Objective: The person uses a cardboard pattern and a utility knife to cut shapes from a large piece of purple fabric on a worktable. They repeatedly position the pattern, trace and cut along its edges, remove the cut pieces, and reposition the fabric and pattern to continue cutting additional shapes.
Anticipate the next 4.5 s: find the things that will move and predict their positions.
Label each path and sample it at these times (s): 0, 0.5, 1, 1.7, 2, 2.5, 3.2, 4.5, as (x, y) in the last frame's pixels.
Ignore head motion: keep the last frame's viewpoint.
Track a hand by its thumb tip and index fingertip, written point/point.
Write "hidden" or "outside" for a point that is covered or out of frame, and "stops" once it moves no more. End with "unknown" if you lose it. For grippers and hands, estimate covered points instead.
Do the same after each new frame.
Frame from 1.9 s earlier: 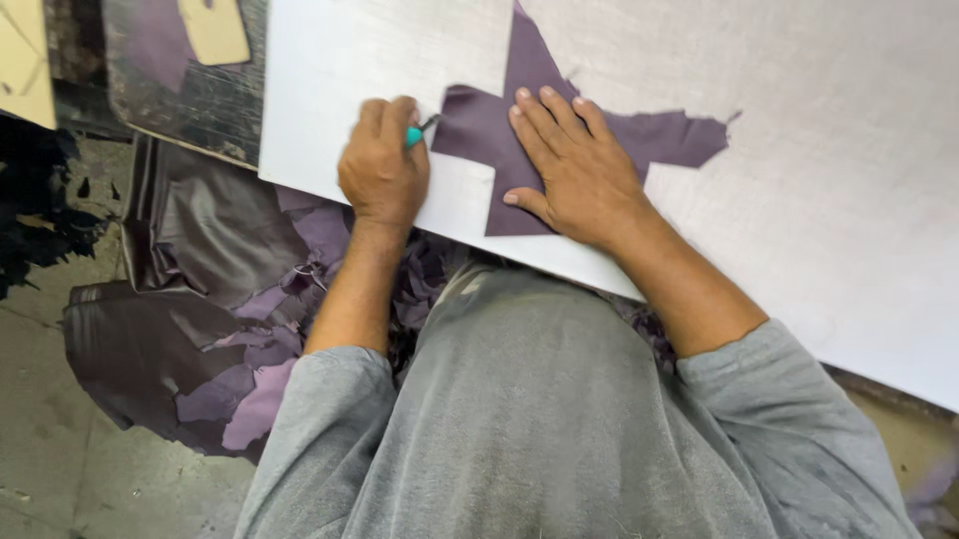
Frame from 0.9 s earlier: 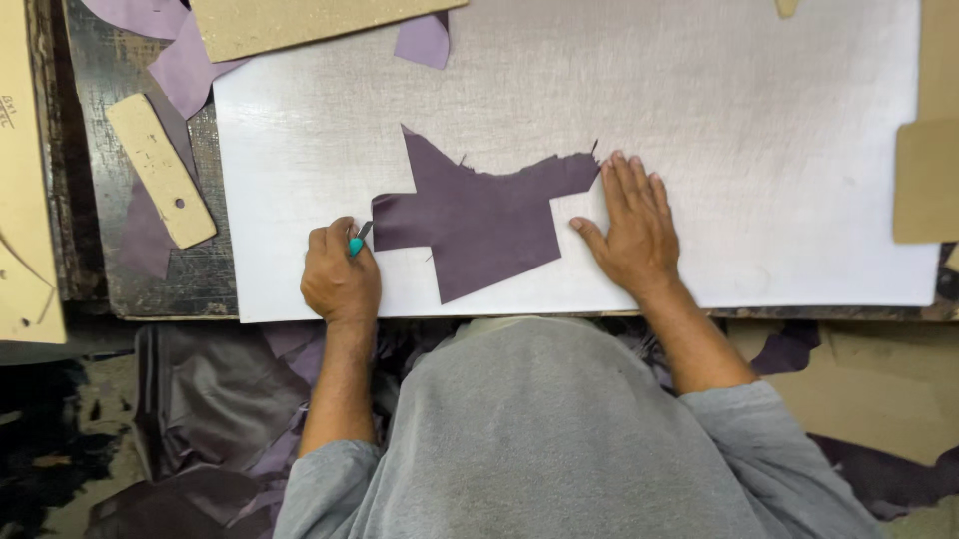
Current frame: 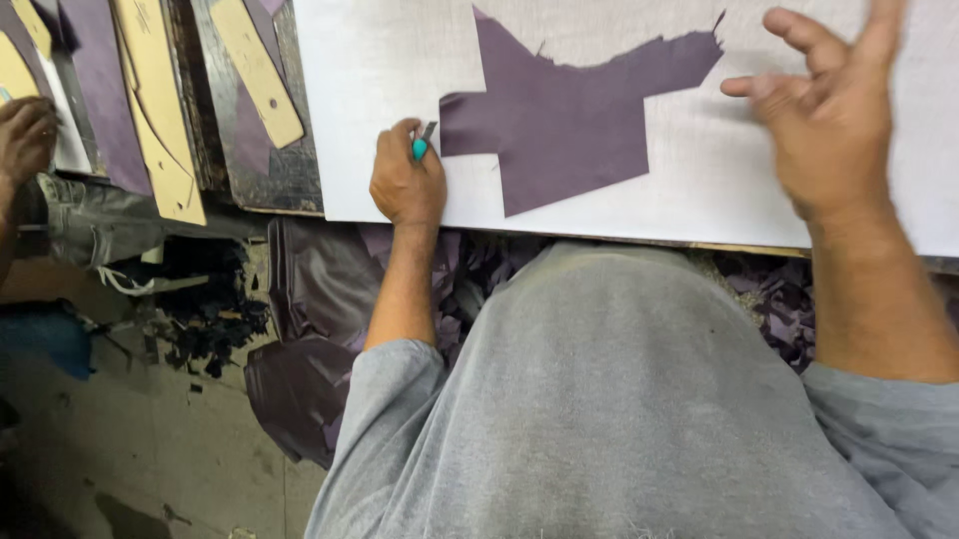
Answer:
teal utility knife: (421, 145) (406, 145) (420, 139) (434, 155) (535, 248) (536, 199) (519, 206) (513, 200)
rounded rectangular cardboard pattern: outside outside outside (724, 189) (643, 210) (585, 123) stops
left hand: (418, 123)/(413, 109) (405, 146)/(408, 138) (418, 122)/(414, 105) (432, 144)/(423, 131) (558, 241)/(551, 218) (541, 186)/(534, 162) (531, 187)/(519, 161) (530, 187)/(519, 152)
right hand: (741, 104)/outside (931, 123)/outside outside (803, 176)/(791, 152) (699, 190)/(690, 181) (646, 141)/(648, 79) (641, 168)/(662, 92) (602, 169)/(581, 144)

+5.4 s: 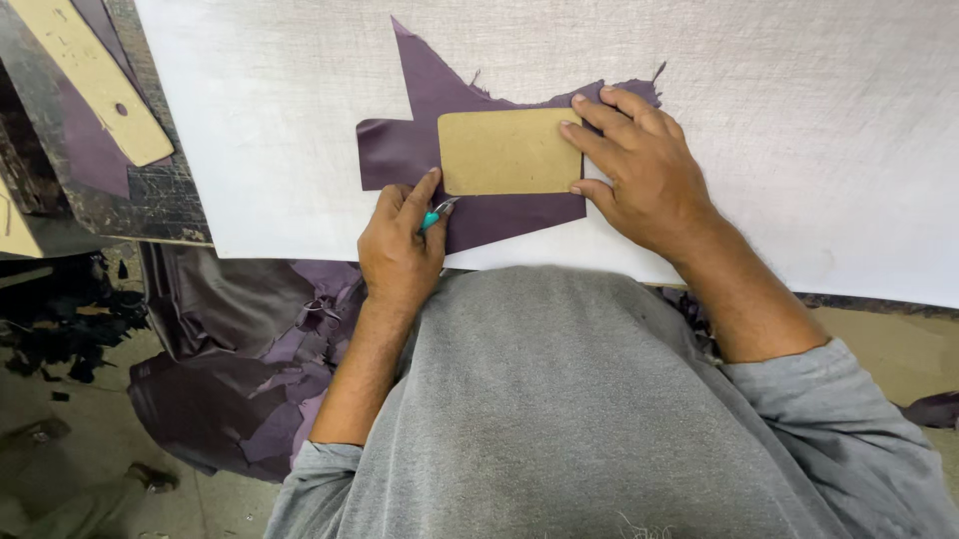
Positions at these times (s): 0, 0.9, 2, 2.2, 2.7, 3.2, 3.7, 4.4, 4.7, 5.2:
teal utility knife: (433, 217) (404, 267) (413, 201) (452, 203) (468, 248) (448, 242) (441, 237) (429, 247) (352, 181) (481, 111)
rounded rectangular cardboard pattern: (509, 151) (495, 262) (587, 157) (560, 146) (521, 176) (507, 170) (499, 165) (494, 169) (468, 170) (470, 175)
left hand: (446, 207)/(433, 168) (433, 257)/(429, 243) (433, 196)/(405, 187) (447, 197)/(435, 192) (465, 243)/(460, 211) (456, 222)/(449, 202) (448, 224)/(444, 199) (442, 233)/(437, 210) (357, 195)/(363, 170) (486, 118)/(494, 105)
right hand: (576, 192)/(563, 131) (564, 275)/(554, 270) (654, 152)/(649, 125) (622, 135)/(620, 102) (585, 160)/(582, 116) (570, 198)/(568, 180) (571, 186)/(552, 177) (539, 209)/(520, 193) (453, 250)/(473, 192) (457, 231)/(474, 186)

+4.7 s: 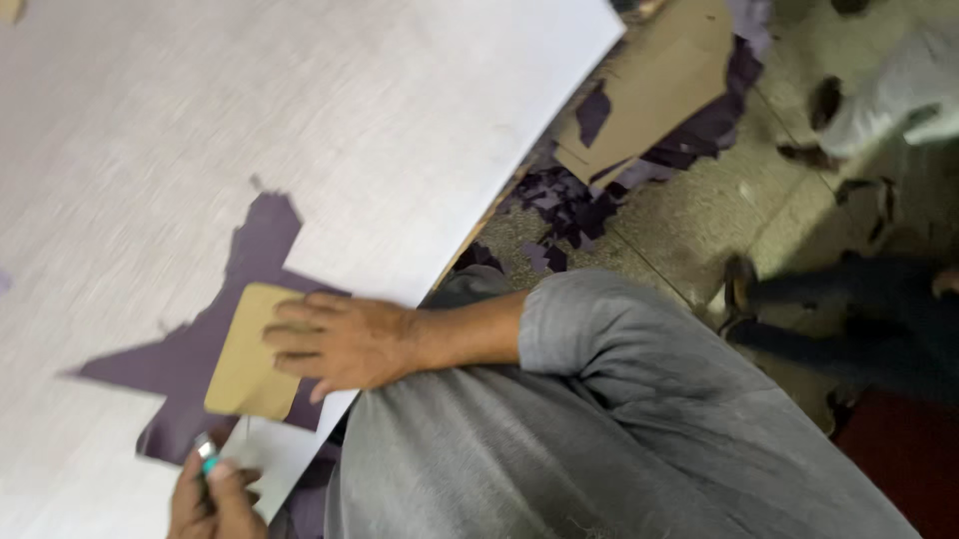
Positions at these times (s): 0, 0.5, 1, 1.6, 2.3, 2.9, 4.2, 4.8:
teal utility knife: (208, 457) (196, 323) (130, 294) (34, 265) (126, 528) (213, 431) (303, 387) outside
rounded rectangular cardboard pattern: (258, 352) (258, 355) (269, 368) (266, 346) (261, 336) (249, 340) (265, 338) (253, 346)
left hand: (221, 461)/(209, 438) (203, 322)/(196, 310) (288, 307)/(286, 292) (208, 286)/(216, 275) (208, 400)/(197, 379) (243, 407)/(206, 406) (337, 323)/(315, 302) (270, 476)/(252, 462)
right hand: (321, 404)/(283, 357) (303, 393)/(271, 356) (304, 393)/(270, 362) (313, 393)/(276, 364) (325, 417)/(266, 379) (289, 353)/(237, 382) (238, 326)/(225, 332) (269, 317)/(239, 343)

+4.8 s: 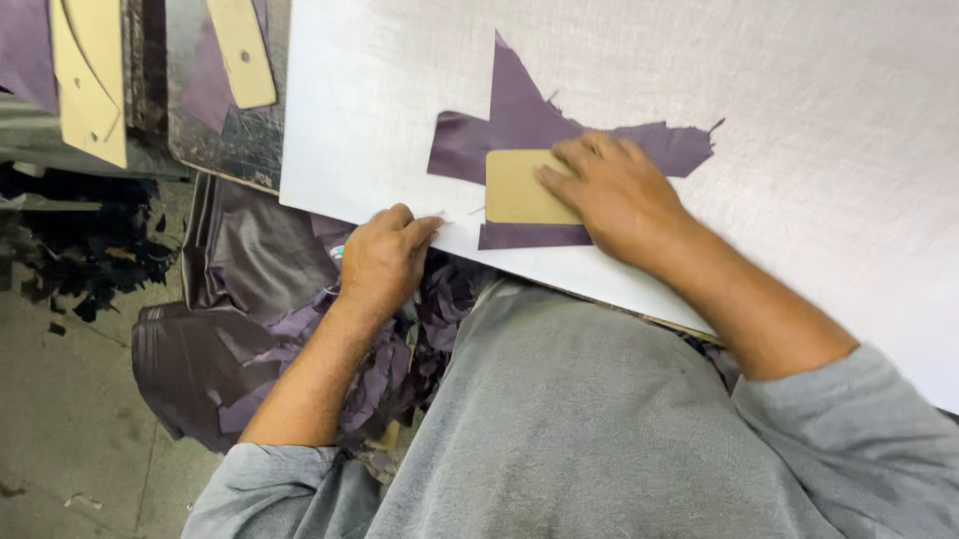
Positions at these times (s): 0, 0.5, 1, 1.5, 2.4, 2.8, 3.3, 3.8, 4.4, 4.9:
teal utility knife: (343, 252) (474, 168) outside outside outside stops
rounded rectangular cardboard pattern: (539, 186) (570, 223) (588, 237) (597, 254) (797, 57) (866, 12) (645, 171) (503, 272) (443, 339) (669, 336)
irregular purple fabric scrap: (524, 129) (524, 129) (524, 129) (524, 129) (524, 129) (524, 129) (524, 129) (392, 335) hidden hidden
rectangular purple fabric cutout: hidden (563, 162) outside outside hidden hidden hidden hidden hidden hidden
left hand: (424, 234)/(434, 216) (529, 179)/(518, 146) outside outside (283, 152)/(274, 137) (382, 289)/(379, 279) (430, 354)/(427, 341) (406, 410)/(403, 395) (410, 464)/(407, 452) (436, 357)/(419, 320)
right hand: (572, 191)/(537, 173) (575, 206)/(596, 137) (577, 205)/(605, 143) (577, 228)/(594, 179) (744, 92)/(752, 98) (852, 56)/(849, 10) (765, 54)/(762, 15) (491, 289)/(478, 277) (428, 382)/(407, 367) (673, 367)/(678, 344)

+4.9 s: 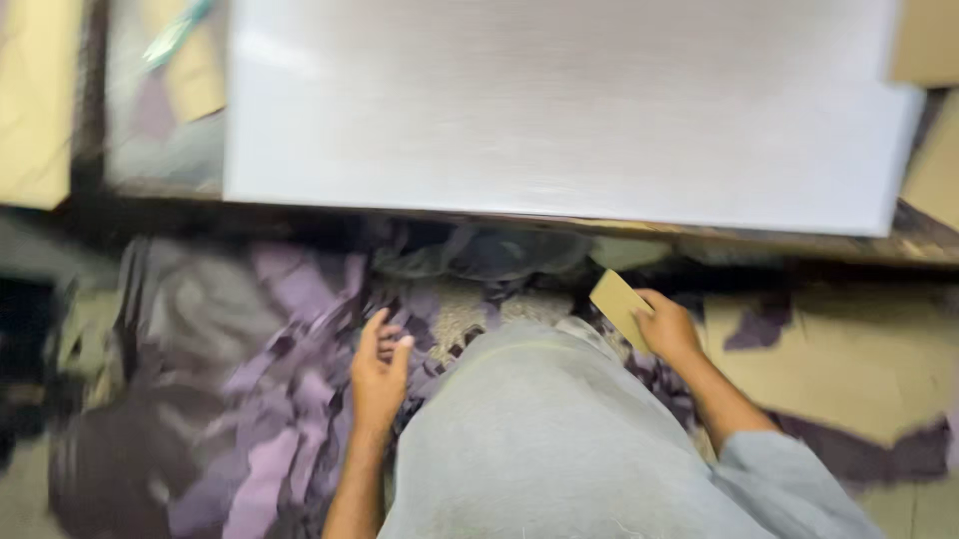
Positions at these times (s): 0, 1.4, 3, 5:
rounded rectangular cardboard pattern: (622, 308) (845, 361) stops
large purple fabric sheet: hidden outside outside (929, 171)
left hand: (410, 339)/(387, 308) (573, 141)/(552, 105) (589, 159)/(572, 123) (775, 206)/(786, 170)
right hand: (628, 301)/(626, 281) outside outside outside

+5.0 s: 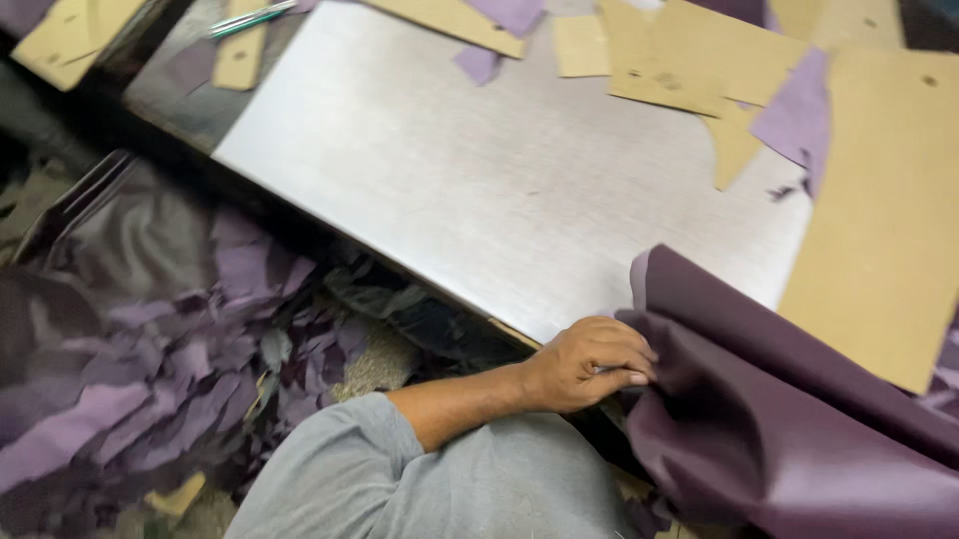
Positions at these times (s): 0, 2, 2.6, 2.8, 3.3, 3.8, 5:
large purple fabric sheet: (794, 427) (508, 246) (549, 262) (555, 265) (553, 260) (523, 254) hidden
right hand: (946, 441)/outside (674, 278)/(735, 256) (631, 342)/(680, 323) (628, 346)/(680, 326) (673, 351)/(750, 346) (717, 371)/(746, 372) unknown

